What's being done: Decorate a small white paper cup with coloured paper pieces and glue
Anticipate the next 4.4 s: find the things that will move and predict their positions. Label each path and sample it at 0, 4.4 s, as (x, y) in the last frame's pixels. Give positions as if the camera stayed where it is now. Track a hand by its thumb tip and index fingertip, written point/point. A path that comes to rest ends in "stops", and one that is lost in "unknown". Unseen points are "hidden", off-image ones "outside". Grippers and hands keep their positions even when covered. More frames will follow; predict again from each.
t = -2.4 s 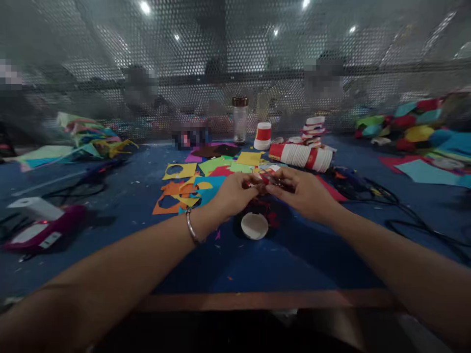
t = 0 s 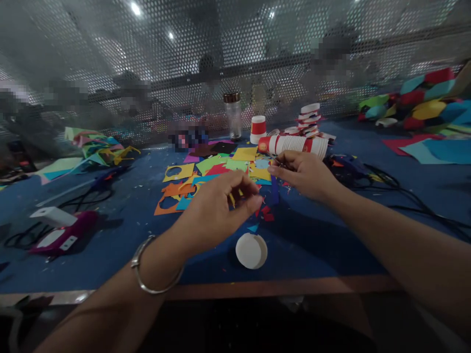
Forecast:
small white paper cup: (251, 251) (255, 202)
small metal scissors: (278, 162) (260, 187)
right hand: (262, 169)/(275, 173) (251, 194)/(261, 194)

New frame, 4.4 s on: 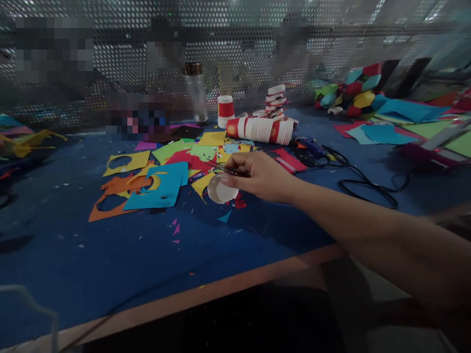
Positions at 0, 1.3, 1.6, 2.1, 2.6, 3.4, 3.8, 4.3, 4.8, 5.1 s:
small white paper cup: (222, 188) (221, 186) (222, 186) (195, 175) (216, 151) (219, 173) (219, 174) (218, 175) (197, 187) (214, 199)
small metal scissors: (228, 171) (228, 168) (228, 166) (238, 157) (246, 150) (233, 153) (230, 155) (230, 153) (247, 147) (252, 146)
right hand: (218, 180)/(230, 180) (218, 178)/(230, 180) (217, 176)/(230, 180) (227, 168)/(235, 172) (233, 158)/(238, 163) (221, 164)/(233, 170) (225, 166)/(232, 172) (225, 167)/(232, 173) (228, 154)/(240, 162) (238, 154)/(246, 159)

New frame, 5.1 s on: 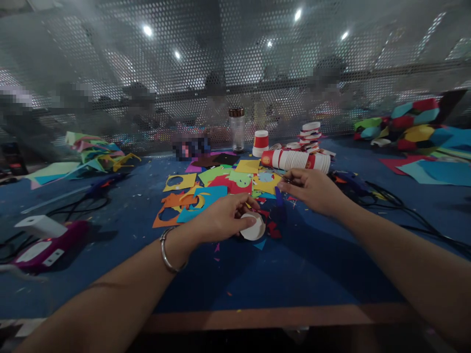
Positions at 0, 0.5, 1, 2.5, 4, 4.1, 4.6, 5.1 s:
small white paper cup: (252, 226) (243, 225) stops
small metal scissors: (288, 179) (279, 190) (276, 184) (271, 180) (268, 183) (268, 183) (265, 187) (269, 179)
dark purple paper strip: (279, 196) (277, 195) (265, 186) (241, 181) (251, 190) (251, 191) (257, 202) (249, 199)
left hand: (257, 220)/(259, 214) (251, 213)/(249, 212) (255, 201)/(255, 196) (249, 181)/(238, 177) (255, 196)/(247, 192) (257, 196)/(248, 193) (266, 209)/(257, 208) (263, 195)/(253, 194)
right hand: (275, 186)/(282, 191) (275, 198)/(282, 200) (265, 192)/(277, 197) (267, 179)/(270, 200) (265, 183)/(279, 202) (266, 183)/(280, 202) (261, 189)/(282, 202) (266, 179)/(281, 198)

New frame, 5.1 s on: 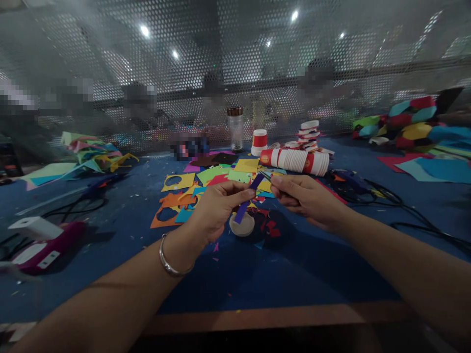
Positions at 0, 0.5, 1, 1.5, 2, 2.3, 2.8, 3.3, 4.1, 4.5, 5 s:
small metal scissors: (268, 177) (265, 177) (265, 179) (265, 179) (265, 179) (268, 177) (271, 181) (283, 168) (271, 174) (262, 184) (262, 185)
dark purple paper strip: (248, 197) (272, 210) (274, 212) (274, 211) (273, 211) (269, 210) (249, 221) (255, 201) (234, 183) stops
left hand: (262, 193)/(252, 192) (284, 204)/(267, 205) (285, 206)/(266, 206) (279, 202)/(265, 205) (283, 204)/(265, 206) (277, 202)/(263, 206) (263, 210)/(259, 212) (274, 207)/(263, 200) (262, 187)/(258, 193) (265, 188)/(260, 189) (272, 193)/(261, 188)
right hand: (265, 178)/(281, 197) (268, 178)/(276, 199) (264, 182)/(278, 201) (268, 179)/(277, 202) (264, 183)/(280, 203) (266, 178)/(285, 198) (257, 195)/(274, 199) (267, 179)/(277, 184) (272, 173)/(272, 196) (266, 181)/(275, 206) (265, 183)/(280, 208)

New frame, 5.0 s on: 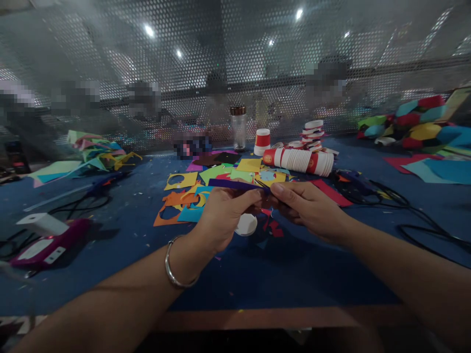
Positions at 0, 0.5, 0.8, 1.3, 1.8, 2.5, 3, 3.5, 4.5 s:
dark purple paper strip: (238, 185) (240, 176) (241, 172) (246, 169) (245, 169) (244, 173) (243, 174) (245, 183) (242, 186)
left hand: (276, 193)/(264, 188) (268, 188)/(259, 189) (264, 190)/(254, 190) (262, 193)/(241, 181) (265, 193)/(244, 181) (262, 181)/(243, 184) (259, 182)/(246, 185) (265, 189)/(247, 191) (271, 190)/(260, 186)
right hand: (269, 183)/(283, 209) (266, 184)/(284, 205) (263, 187)/(286, 208) (260, 194)/(289, 211) (264, 191)/(291, 210) (263, 192)/(289, 210) (263, 190)/(288, 210) (269, 187)/(289, 210) (271, 185)/(288, 209)

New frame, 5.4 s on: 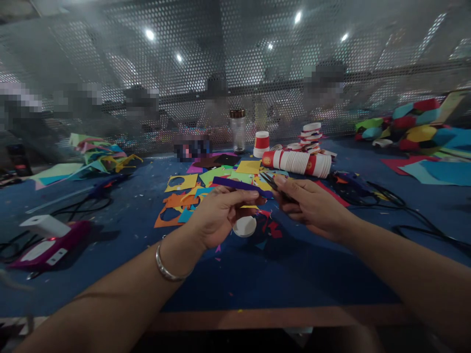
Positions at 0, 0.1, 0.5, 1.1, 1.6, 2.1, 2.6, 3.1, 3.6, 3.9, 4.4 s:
small metal scissors: (269, 180) (269, 180) (287, 179) (284, 177) (268, 180) (266, 181) (266, 182) (265, 182) (266, 183) (267, 187) (266, 187)
dark purple paper strip: (242, 186) (241, 184) (269, 196) (266, 212) (267, 209) (274, 215) (275, 213) (279, 216) (262, 190) stops
left hand: (260, 193)/(257, 195) (260, 194)/(254, 195) (269, 210)/(264, 209) (276, 215)/(265, 211) (274, 200)/(260, 203) (285, 206)/(266, 208) (284, 203)/(266, 208) (286, 207)/(265, 212) (276, 202)/(262, 198) (273, 204)/(265, 202) (275, 206)/(266, 204)
right hand: (269, 177)/(277, 199) (268, 177)/(277, 200) (269, 182)/(279, 192) (266, 187)/(276, 191) (271, 180)/(277, 202) (269, 183)/(284, 205) (269, 185)/(284, 207) (268, 182)/(281, 208) (267, 182)/(284, 205) (267, 185)/(283, 208) (266, 186)/(282, 209)

